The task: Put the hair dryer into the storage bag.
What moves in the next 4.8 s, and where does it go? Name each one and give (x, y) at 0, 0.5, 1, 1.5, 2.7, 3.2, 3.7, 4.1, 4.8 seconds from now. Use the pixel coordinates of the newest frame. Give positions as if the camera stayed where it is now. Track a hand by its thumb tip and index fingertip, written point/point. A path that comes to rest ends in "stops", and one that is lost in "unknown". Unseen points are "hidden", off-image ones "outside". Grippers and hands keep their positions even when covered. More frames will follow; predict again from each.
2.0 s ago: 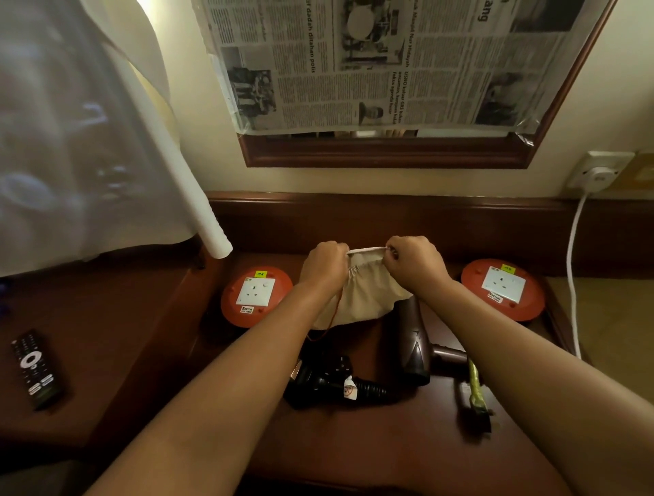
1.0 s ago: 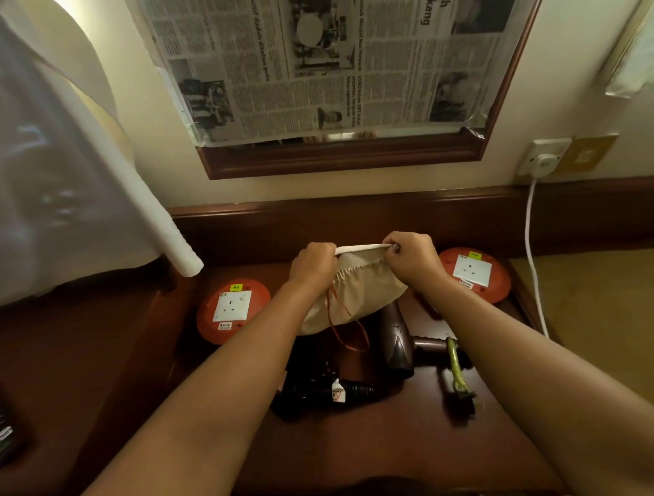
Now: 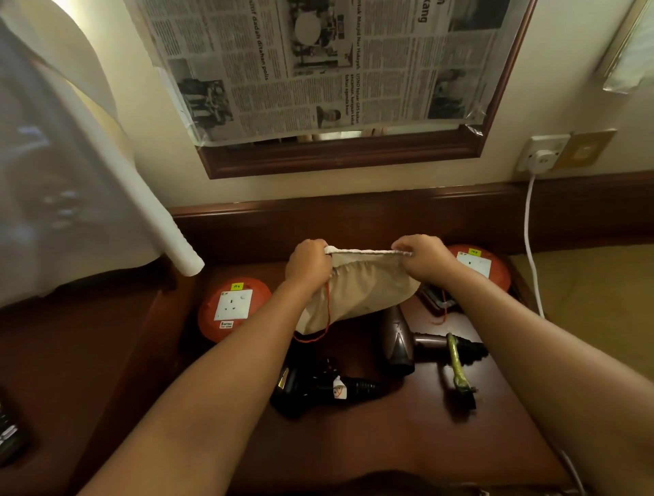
cream drawstring storage bag: (361, 286) (351, 289) (350, 283) (341, 279) (337, 268) (341, 230) (345, 297) (344, 310) (346, 310)
left hand: (320, 253)/(326, 253) (304, 261)/(305, 263) (287, 251)/(291, 249) (255, 251)/(266, 250) (249, 246)/(248, 242) (244, 192)/(246, 185) (274, 328)/(283, 318) (294, 358)/(288, 330) (412, 360)/(404, 364)
right hand: (403, 257)/(391, 250) (415, 250)/(405, 253) (425, 242)/(416, 253) (421, 246)/(413, 250) (415, 219)/(407, 222) (426, 179)/(427, 172) (420, 318)/(421, 321) (416, 343)/(417, 338) (462, 361)/(464, 328)

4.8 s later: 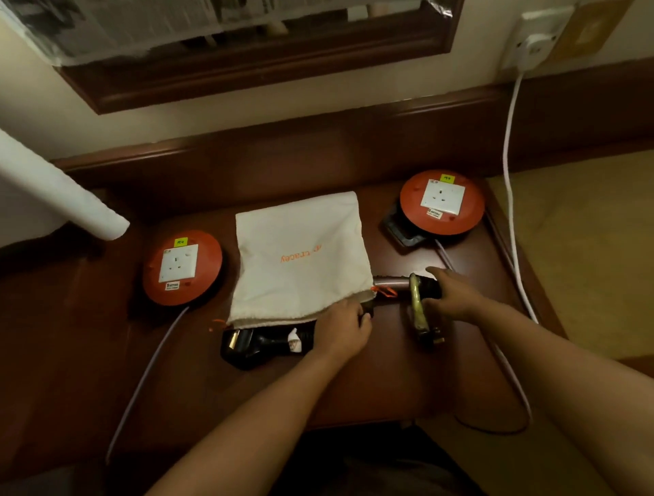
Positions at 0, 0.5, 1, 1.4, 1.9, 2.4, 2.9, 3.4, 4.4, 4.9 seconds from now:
cream drawstring storage bag: (301, 260) (301, 260) (301, 260) (301, 260) (301, 260) (301, 260) (301, 260) (304, 254) (306, 257) (297, 246)
metallic brown hair dryer: (386, 286) (378, 288) (380, 292) (411, 297) (426, 287) (433, 258) (404, 256) (356, 318) (278, 356) (283, 294)
left hand: (367, 310)/(360, 314) (360, 307)/(338, 312) (378, 319)/(358, 319) (402, 321)/(391, 321) (412, 305)/(398, 309) (417, 280)/(393, 283) (361, 273)/(359, 280) (277, 319)/(278, 301) (257, 276)/(260, 280) (247, 271)/(251, 266)
right hand: (423, 303)/(429, 268) (409, 305)/(410, 270) (424, 323)/(426, 292) (455, 334)/(465, 316) (472, 329)/(477, 288) (479, 305)/(498, 290) (446, 297)/(465, 284) (409, 354)/(423, 330) (320, 385)/(351, 370) (308, 316)/(335, 319)

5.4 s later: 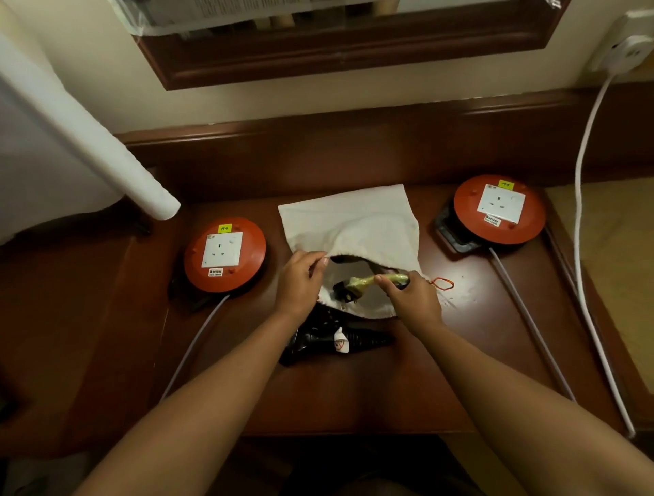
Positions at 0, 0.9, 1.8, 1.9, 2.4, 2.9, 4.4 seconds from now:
cream drawstring storage bag: (356, 240) (373, 233) (373, 233) (371, 233) (369, 232) (366, 236) (371, 238)
metallic brown hair dryer: (368, 276) (382, 271) (409, 273) (408, 272) (412, 277) hidden (373, 292)
left hand: (323, 257)/(324, 251) (313, 275)/(321, 269) (358, 264)/(366, 260) (365, 265)/(372, 262) (358, 285)/(348, 269) (320, 295)/(313, 281) (297, 296)/(302, 279)
right hand: (376, 274)/(396, 287) (392, 264)/(414, 263) (419, 294)/(418, 270) (417, 290)/(415, 267) (417, 284)/(426, 276) (413, 290)/(418, 254) (444, 292)/(443, 295)

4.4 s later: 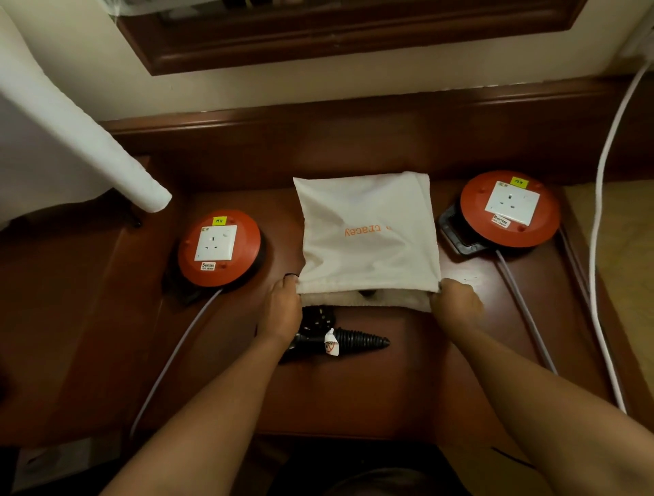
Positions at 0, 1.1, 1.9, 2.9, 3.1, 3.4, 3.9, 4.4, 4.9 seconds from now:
cream drawstring storage bag: (368, 237) (361, 248) (361, 248) (364, 247) (365, 249) (366, 246) (364, 242) (358, 235) (352, 230)
black hair dryer: (310, 334) (295, 335) (292, 364) (360, 366) (354, 362) (341, 346) (328, 315) (355, 282) (347, 274)
left hand: (288, 296)/(294, 277) (288, 328)/(268, 311) (285, 364)/(273, 356) (301, 306)/(292, 289) (296, 289)/(300, 290) (303, 277)/(305, 280) (303, 265)/(305, 272) (295, 298)/(297, 300) (283, 295)/(286, 288)
right hand: (442, 297)/(441, 300) (325, 352)/(332, 303) (323, 382)/(319, 335) (394, 399)/(397, 359) (389, 394)/(390, 356) (374, 376)/(376, 339) (359, 341)/(363, 311) (349, 291)/(370, 273) (337, 276)/(365, 266)

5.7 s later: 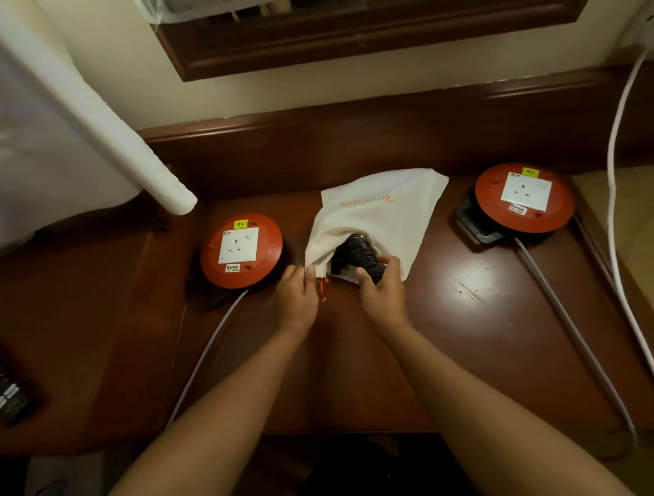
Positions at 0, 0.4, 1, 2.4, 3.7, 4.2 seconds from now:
cream drawstring storage bag: (374, 220) (356, 220) (357, 222) (394, 228) (391, 225) (377, 227)
black hair dryer: (358, 257) (356, 261) (358, 264) (365, 285) (386, 271) (365, 282)
left hand: (308, 265)/(308, 284) (274, 286)/(273, 294) (346, 306)/(348, 284) (349, 294)/(345, 267) (328, 298)/(332, 309) (329, 295)/(302, 271)
right hand: (359, 269)/(375, 258) (366, 279)/(379, 271) (399, 272)/(398, 276) (399, 322)/(416, 303) (392, 282)/(392, 266) (367, 298)/(373, 280)

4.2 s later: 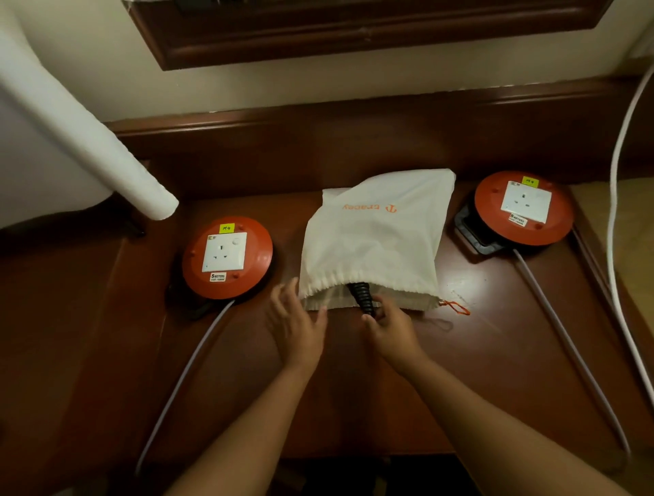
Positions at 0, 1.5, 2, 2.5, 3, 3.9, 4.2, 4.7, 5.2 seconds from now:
cream drawstring storage bag: (375, 237) (375, 237) (374, 240) (377, 243) (378, 246) (391, 243) (390, 241) (392, 239) (399, 244)
black hair dryer: (361, 296) (367, 304) (367, 304) (367, 304) (367, 304) (367, 304) (367, 304) (367, 304) (384, 317)
left hand: (322, 308)/(295, 283) (349, 343)/(353, 326) (365, 336)/(360, 305) (363, 343)/(365, 319) (366, 345)/(368, 317) (361, 343)/(371, 313) (326, 311)/(311, 280) (317, 301)/(320, 289) (349, 281)/(334, 282)
right hand: (364, 313)/(370, 293) (374, 323)/(380, 304) (375, 316)/(384, 307) (376, 325)/(390, 323) (435, 324)/(423, 308) (436, 313)/(456, 282) (450, 307)/(458, 288) (452, 293)/(454, 289) (387, 317)/(396, 312)

